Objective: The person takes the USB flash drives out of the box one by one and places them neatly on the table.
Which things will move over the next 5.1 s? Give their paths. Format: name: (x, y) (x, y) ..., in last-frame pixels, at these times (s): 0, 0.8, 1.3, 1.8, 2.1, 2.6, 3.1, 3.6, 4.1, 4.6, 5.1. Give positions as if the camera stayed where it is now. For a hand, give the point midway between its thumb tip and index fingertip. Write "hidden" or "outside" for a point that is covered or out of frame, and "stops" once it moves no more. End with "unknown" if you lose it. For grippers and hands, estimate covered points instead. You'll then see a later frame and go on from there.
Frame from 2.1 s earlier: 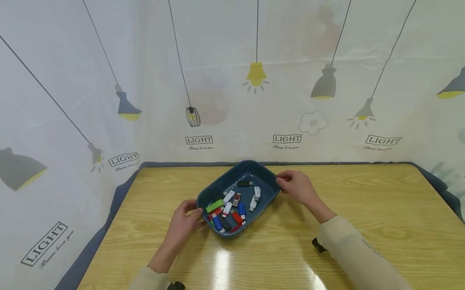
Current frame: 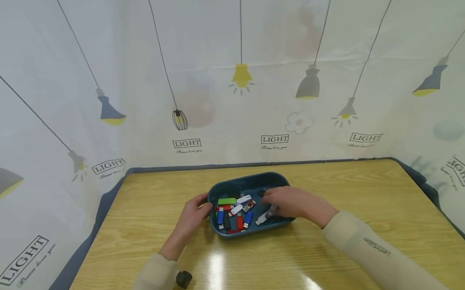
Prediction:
white USB drive with dark marking: hidden (269, 210) (280, 196) (308, 190) (318, 192) (319, 201) (319, 203) (318, 203) (319, 205) (320, 207) (320, 209)
right hand: (265, 207) (265, 209) (276, 197) (302, 192) (311, 194) (314, 203) (315, 206) (316, 206) (290, 190) (263, 204) (262, 212)

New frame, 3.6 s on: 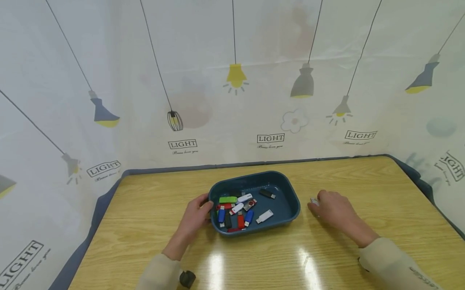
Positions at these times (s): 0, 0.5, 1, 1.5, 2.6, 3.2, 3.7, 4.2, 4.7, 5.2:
plain white USB drive: (264, 216) (264, 216) (264, 216) (261, 218) (261, 213) (289, 193) (321, 189) (327, 198) (325, 203) (327, 206)
right hand: (312, 204) (287, 189) (260, 204) (259, 211) (259, 210) (286, 193) (316, 190) (323, 199) (321, 201) (321, 192)

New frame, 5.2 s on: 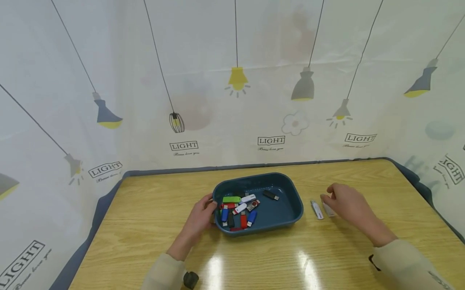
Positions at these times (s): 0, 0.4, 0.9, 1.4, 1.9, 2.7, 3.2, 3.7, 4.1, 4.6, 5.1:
blue USB drive: (251, 217) (251, 217) (251, 217) (252, 218) (259, 215) (259, 211) (264, 202) (289, 185) (316, 181) (337, 191) (341, 204)
right hand: (321, 194) (296, 186) (256, 209) (250, 217) (257, 215) (257, 211) (260, 202) (285, 185) (310, 183) (330, 193) (335, 200)

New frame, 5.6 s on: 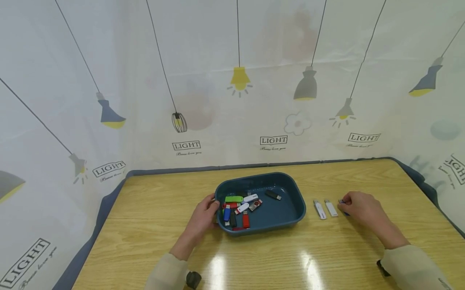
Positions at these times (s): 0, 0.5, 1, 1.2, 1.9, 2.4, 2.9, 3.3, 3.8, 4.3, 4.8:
red USB drive: (246, 221) (246, 221) (246, 221) (246, 221) (246, 221) (243, 220) (243, 218) (245, 209) (254, 198) (285, 186) (319, 187)
right hand: (337, 202) (337, 202) (330, 189) (309, 184) (249, 209) (243, 212) (245, 211) (248, 212) (253, 199) (282, 187) (312, 185)

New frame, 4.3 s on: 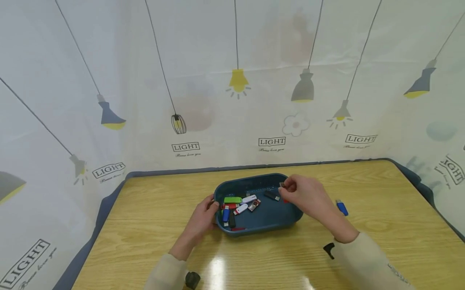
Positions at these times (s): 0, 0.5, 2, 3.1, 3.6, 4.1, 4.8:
red USB drive: (283, 187) (316, 188) (353, 208) hidden (352, 207) stops
right hand: (280, 188) (310, 185) (345, 201) (307, 180) (263, 194) (256, 202) (258, 204)

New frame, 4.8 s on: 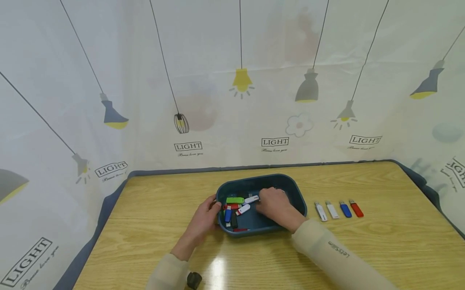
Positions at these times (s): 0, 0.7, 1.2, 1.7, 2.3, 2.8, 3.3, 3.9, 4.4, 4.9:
red and silver swivel USB drive: (259, 204) (266, 194) (288, 186) (323, 182) (353, 190) (363, 200) (365, 206) stops
right hand: (261, 204) (267, 199) (285, 188) (316, 184) (346, 191) (355, 197) (357, 201) (357, 201) (337, 183) (295, 179)

